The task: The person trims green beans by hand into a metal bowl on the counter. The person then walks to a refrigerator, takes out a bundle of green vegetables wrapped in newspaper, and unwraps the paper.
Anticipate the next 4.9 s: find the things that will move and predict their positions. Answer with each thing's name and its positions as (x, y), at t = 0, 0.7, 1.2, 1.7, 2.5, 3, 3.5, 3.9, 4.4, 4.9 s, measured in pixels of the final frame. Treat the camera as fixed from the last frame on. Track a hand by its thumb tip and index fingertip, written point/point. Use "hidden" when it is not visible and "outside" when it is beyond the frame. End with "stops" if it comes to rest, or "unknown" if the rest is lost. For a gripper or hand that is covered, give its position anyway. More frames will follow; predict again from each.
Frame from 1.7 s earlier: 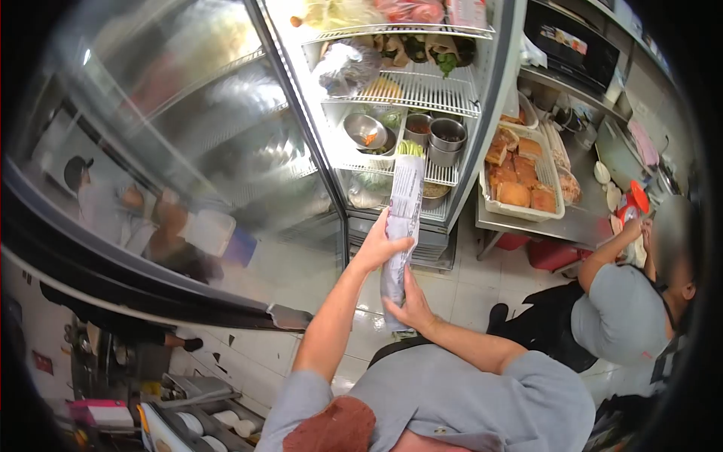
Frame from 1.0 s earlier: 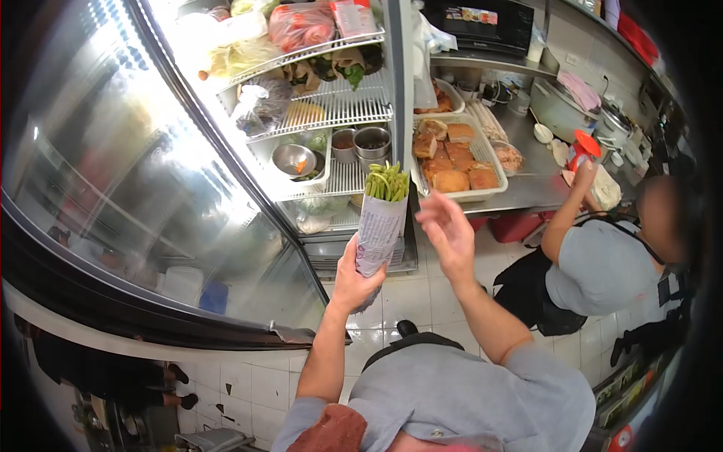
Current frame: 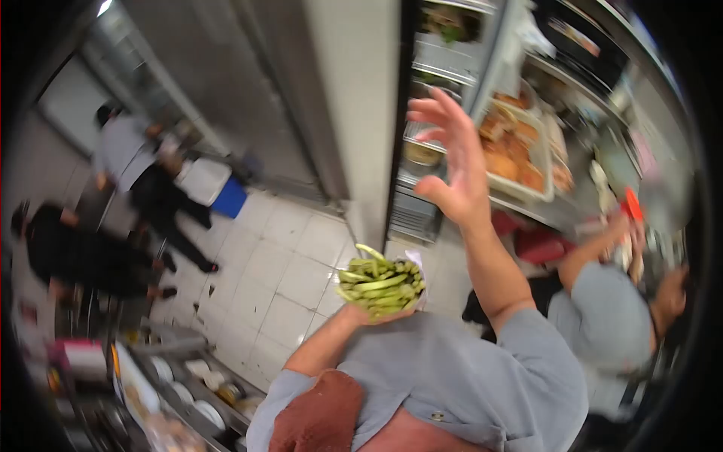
bunch of long green chives: (381, 285) (194, 376) (170, 431) (144, 406) (231, 373) (346, 397) (375, 411) (328, 446) outside outside
newspaper wrapping: (409, 282) (212, 371) (179, 430) (157, 403) (239, 376) (358, 400) (385, 415) (342, 447) outside outside
glass refrigerator door: (367, 119) (362, 116) (328, 168) (308, 142) (308, 142) (308, 142) (308, 142) (308, 142) hidden hidden
left hand: (415, 303)/(419, 282) (227, 362)/(197, 346) (192, 448)/(156, 419) (174, 402)/(161, 378) (282, 374)/(271, 392) (345, 383)/(328, 391) (384, 400)/(364, 400) (365, 440)/outside outside outside
right hand: (408, 192)/(439, 91) (453, 143)/(481, 124) (481, 102)/(493, 97) (385, 90)/(398, 84) (270, 361)/(268, 362) (304, 375)/(307, 369) (267, 347)/(272, 346) (311, 404)/(286, 410) (297, 433)/(326, 438) outside

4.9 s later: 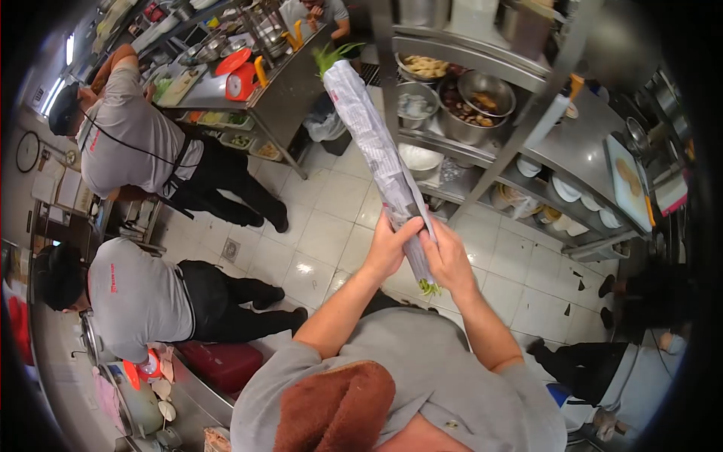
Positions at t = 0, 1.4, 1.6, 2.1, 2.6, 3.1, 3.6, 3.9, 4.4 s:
bunch of long green chives: (382, 172) (360, 177) (361, 172) (371, 164) (358, 168) (356, 162) (315, 166) (260, 179) (222, 175)
newspaper wrapping: (380, 167) (375, 138) (387, 129) (416, 126) (387, 154) (403, 134) (316, 153) (263, 162) (216, 161)
left hand: (412, 221)/(412, 198) (376, 175)/(378, 165) (379, 177)/(378, 168) (381, 174)/(385, 165) (342, 165)/(361, 144) (339, 170)/(364, 150) (320, 172)/(333, 167) (266, 179)/(276, 171) (215, 171)/(219, 166)
right hand: (424, 234)/(425, 213) (434, 107)/(428, 103) (460, 89)/(453, 87) (526, 98)/(511, 77) (425, 155)/(423, 146) (455, 117)/(450, 113) (338, 174)/(343, 171) (304, 151)/(302, 146) (416, 220)/(420, 218)

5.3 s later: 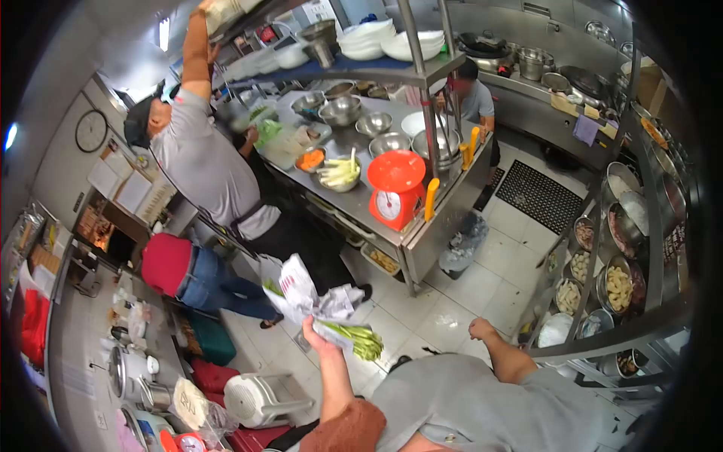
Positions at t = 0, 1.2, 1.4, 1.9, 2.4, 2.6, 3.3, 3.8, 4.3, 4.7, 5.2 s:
bunch of long green chives: (328, 325) (413, 253) (415, 265) (435, 342) (386, 344) (358, 312) (304, 307) (306, 332) (336, 308) (356, 305) (371, 296)
newspaper wrapping: (311, 299) (411, 221) (414, 236) (427, 307) (376, 323) (347, 291) (285, 285) (280, 308) (327, 288) (350, 288) (372, 276)
left hand: (310, 316)/(315, 303) (400, 236)/(416, 225) (403, 256)/(415, 237) (417, 334)/(429, 309) (371, 336)/(371, 315) (345, 305)/(346, 287) (282, 298)/(282, 290) (279, 325)/(276, 316) (343, 310)/(342, 293) (352, 301)/(356, 288) (358, 296)/(359, 275)

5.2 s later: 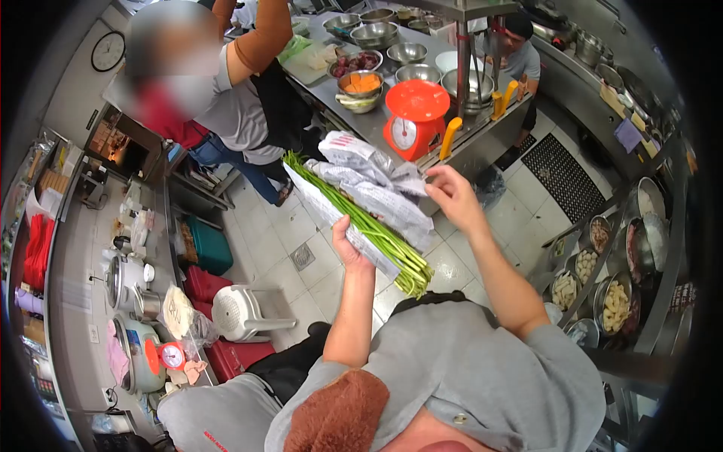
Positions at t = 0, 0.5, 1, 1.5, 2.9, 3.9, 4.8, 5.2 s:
bunch of long green chives: (359, 223) (357, 206) (366, 202) (379, 209) (480, 196) (477, 160) (575, 268) (568, 238)
newspaper wrapping: (364, 201) (358, 188) (366, 192) (383, 186) (468, 212) (446, 235) (448, 229) (476, 244)
left hand: (345, 219)/(351, 198) (368, 218)/(373, 205) (386, 221)/(383, 210) (395, 222)/(399, 213) (458, 238)/(457, 236) (412, 263)/(415, 252) (420, 246)/(423, 228) (462, 241)/(468, 232)
right hand: (427, 190)/(427, 176) (393, 250)/(399, 220) (395, 260)/(394, 235) (410, 257)/(396, 236) (485, 231)/(466, 219) (469, 216)/(448, 205) (558, 275)/(551, 270) (550, 261)/(547, 259)

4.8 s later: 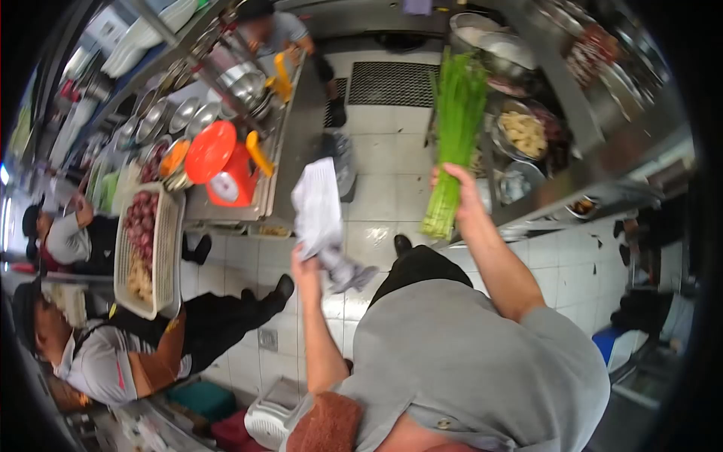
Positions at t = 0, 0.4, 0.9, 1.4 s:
bunch of long green chives: (455, 145) (428, 127) (401, 123) (413, 141)
newspaper wrapping: (324, 224) (363, 206) (345, 158) (337, 152)
left hand: (317, 260)/(305, 244) (350, 215)/(349, 203) (338, 164)/(336, 162) (343, 166)/(337, 162)
right hand: (446, 166)/(437, 168) (430, 160)/(428, 160) (406, 157)/(407, 153) (402, 168)/(404, 167)

